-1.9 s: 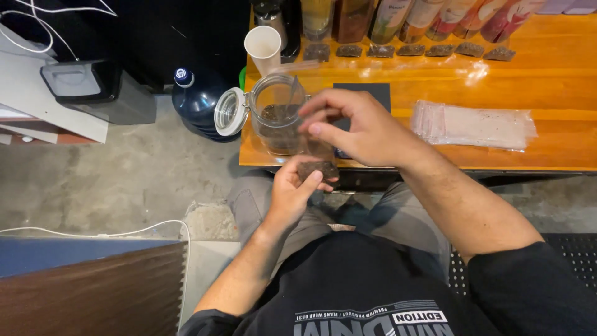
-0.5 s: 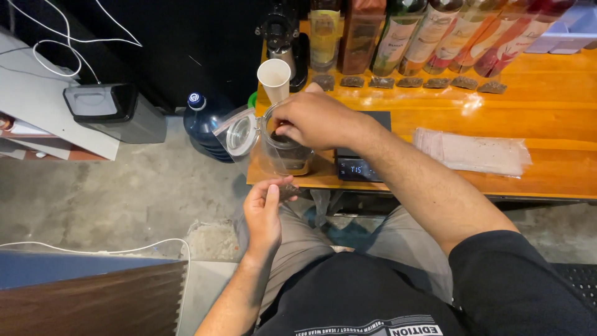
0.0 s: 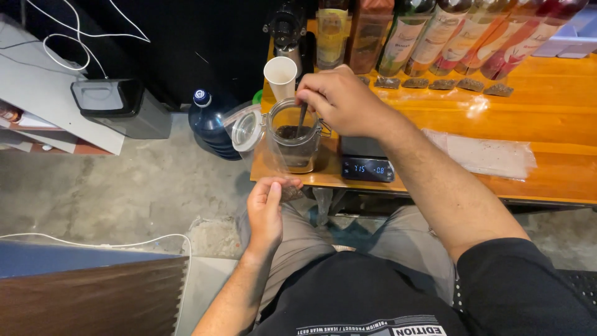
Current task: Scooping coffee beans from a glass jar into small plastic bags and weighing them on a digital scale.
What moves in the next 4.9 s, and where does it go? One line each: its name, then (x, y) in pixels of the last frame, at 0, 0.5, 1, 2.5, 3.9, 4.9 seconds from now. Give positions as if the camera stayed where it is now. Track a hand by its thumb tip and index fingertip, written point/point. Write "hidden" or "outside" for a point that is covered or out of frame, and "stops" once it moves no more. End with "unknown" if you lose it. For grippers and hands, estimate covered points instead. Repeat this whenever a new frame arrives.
long metal spoon: (302, 114) (394, 63) (334, 125) (332, 151) (351, 117) (344, 77)
small clear plastic bag of coffee: (267, 154) (293, 162) (311, 164) (325, 168) (331, 159) (265, 190)
left hand: (277, 181)/(286, 181) (297, 185)/(298, 187) (300, 184)/(310, 181) (306, 181)/(323, 175) (300, 182)/(316, 173) (275, 212)/(273, 198)
right hand: (298, 94)/(304, 110) (475, 17)/(451, 34) (355, 83)/(349, 99) (332, 114)/(330, 130) (360, 73)/(355, 89) (369, 40)/(373, 52)

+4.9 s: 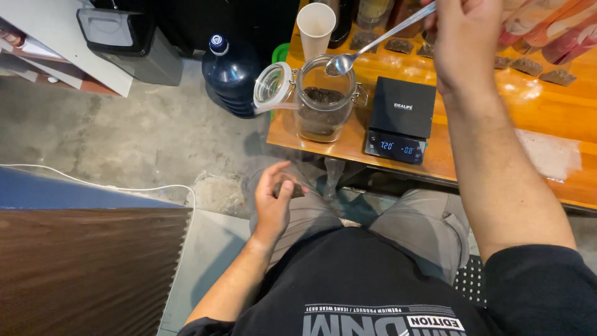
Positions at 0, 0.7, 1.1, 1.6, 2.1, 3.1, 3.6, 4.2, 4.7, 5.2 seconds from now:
long metal spoon: (387, 36) (319, 76) stops
small clear plastic bag of coffee: (280, 154) (461, 100) (427, 93) (415, 100) (415, 100) (415, 100) (389, 176) (357, 222) (351, 207) (352, 191)
left hand: (290, 180)/(289, 165) (366, 196)/(371, 175) (307, 208)/(309, 192) (302, 202)/(302, 188) (301, 202)/(302, 189) (297, 209)/(303, 196) (314, 216)/(314, 212) (356, 247)/(363, 240) (361, 229)/(362, 226) (356, 214)/(358, 213)
right hand: outside/(435, 7) (462, 93)/(455, 99) (454, 78)/(457, 79) (458, 217)/(464, 210) (429, 238)/(433, 222) (459, 88)/(454, 82) (399, 207)/(390, 188) (388, 260)/(378, 241) (410, 241)/(400, 223) (390, 118)/(383, 108)

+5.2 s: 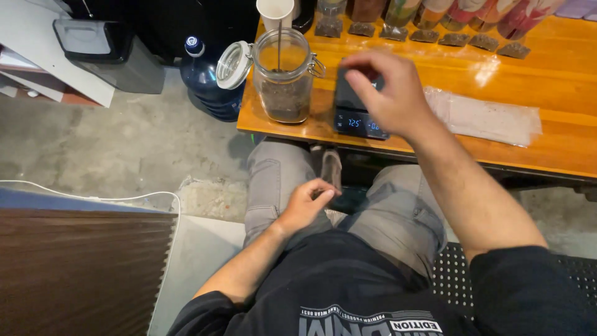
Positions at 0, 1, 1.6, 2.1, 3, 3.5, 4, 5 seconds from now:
long metal spoon: (279, 49) (274, 66) (290, 45) (448, 102) (375, 199) (369, 193) (377, 167) (326, 101)
small clear plastic bag of coffee: (330, 174) (335, 183) (335, 183) (334, 175) (358, 196) (357, 195) (337, 186) (279, 171)
left hand: (333, 193)/(336, 192) (331, 194)/(336, 197) (332, 195)/(336, 198) (330, 194)/(330, 196) (333, 206)/(351, 209) (336, 202)/(355, 209) (316, 195)/(334, 199) (264, 174)/(291, 164)
right hand: (347, 78)/(339, 69) (266, 69)/(271, 73) (285, 3)/(290, 17) (542, 97)/(509, 98) (397, 184)/(393, 186) (384, 174)/(386, 189) (406, 138)/(405, 159) unknown

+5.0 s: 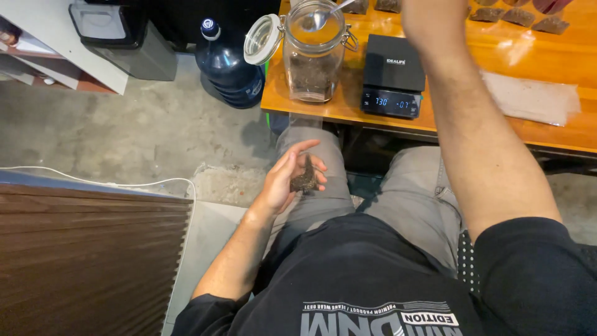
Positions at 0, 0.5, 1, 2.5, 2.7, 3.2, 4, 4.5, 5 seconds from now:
long metal spoon: (357, 73) (328, 31) (328, 31) (328, 31) (328, 31) (328, 31) (328, 31) (328, 31) (311, 31)
small clear plastic bag of coffee: (305, 149) (347, 129) (489, 90) (420, 61) (420, 61) (420, 61) (423, 41) (303, 111) (288, 128)
left hand: (292, 151)/(317, 143) (329, 135)/(356, 129) (349, 163)/(355, 155) (353, 175)/(358, 172) (352, 175)/(354, 177) (353, 175)/(354, 177) (343, 167)/(348, 164) (315, 132)/(320, 128) (288, 143)/(306, 136)

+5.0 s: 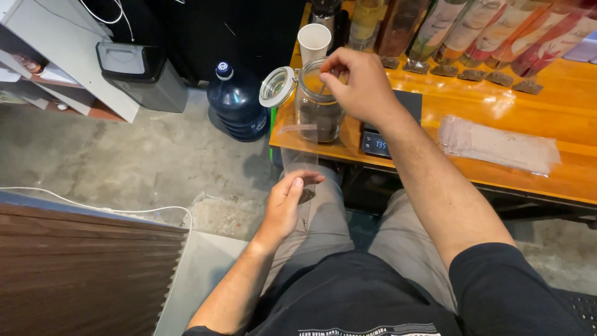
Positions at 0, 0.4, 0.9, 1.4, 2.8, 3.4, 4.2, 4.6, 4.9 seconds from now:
long metal spoon: (326, 82) (336, 80) (416, 101) (401, 135) (353, 172) (379, 110) (391, 58) (364, 106) (370, 60)
small clear plastic bag of coffee: (299, 164) (304, 161) (319, 170) (336, 168) (345, 185) (332, 171) (305, 162) (323, 168) (311, 166)
left hand: (300, 178)/(316, 173) (307, 181)/(311, 176) (324, 189)/(322, 177) (335, 194)/(336, 179) (333, 188)/(354, 193) (321, 182)/(343, 183) (295, 170)/(317, 167) (308, 175)/(333, 173) (299, 174)/(322, 169)
right hand: (323, 75)/(323, 76) (344, 56)/(336, 65) (474, 75)/(451, 78) (446, 120)/(424, 121) (359, 139)/(356, 150) (410, 89)/(403, 89) (444, 43)/(435, 50) (404, 64)/(391, 75) (417, 45)/(414, 64)

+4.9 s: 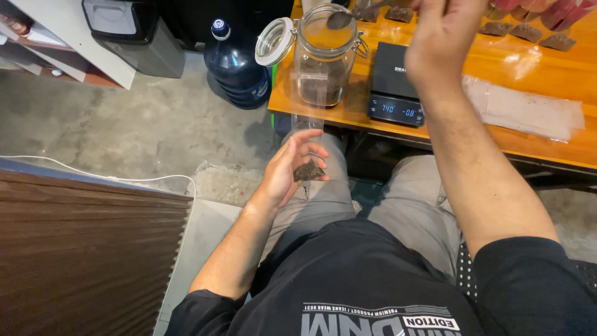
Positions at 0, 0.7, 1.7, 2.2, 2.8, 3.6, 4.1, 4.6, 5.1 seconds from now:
long metal spoon: (378, 6) (333, 29) stops
small clear plastic bag of coffee: (309, 129) (386, 120) (463, 67) (438, 70) (438, 70) (438, 70) (439, 63) (404, 54) (323, 118)
left hand: (296, 137)/(321, 133) (373, 169)/(375, 150) (341, 172)/(342, 163) (340, 173)/(341, 164) (345, 171)/(339, 176) (332, 171)/(335, 168) (329, 168)/(332, 163) (359, 155)/(333, 111) (320, 153)/(334, 154)
right hand: outside/(427, 8) (388, 118)/(392, 119) (492, 53)/(481, 48) unknown

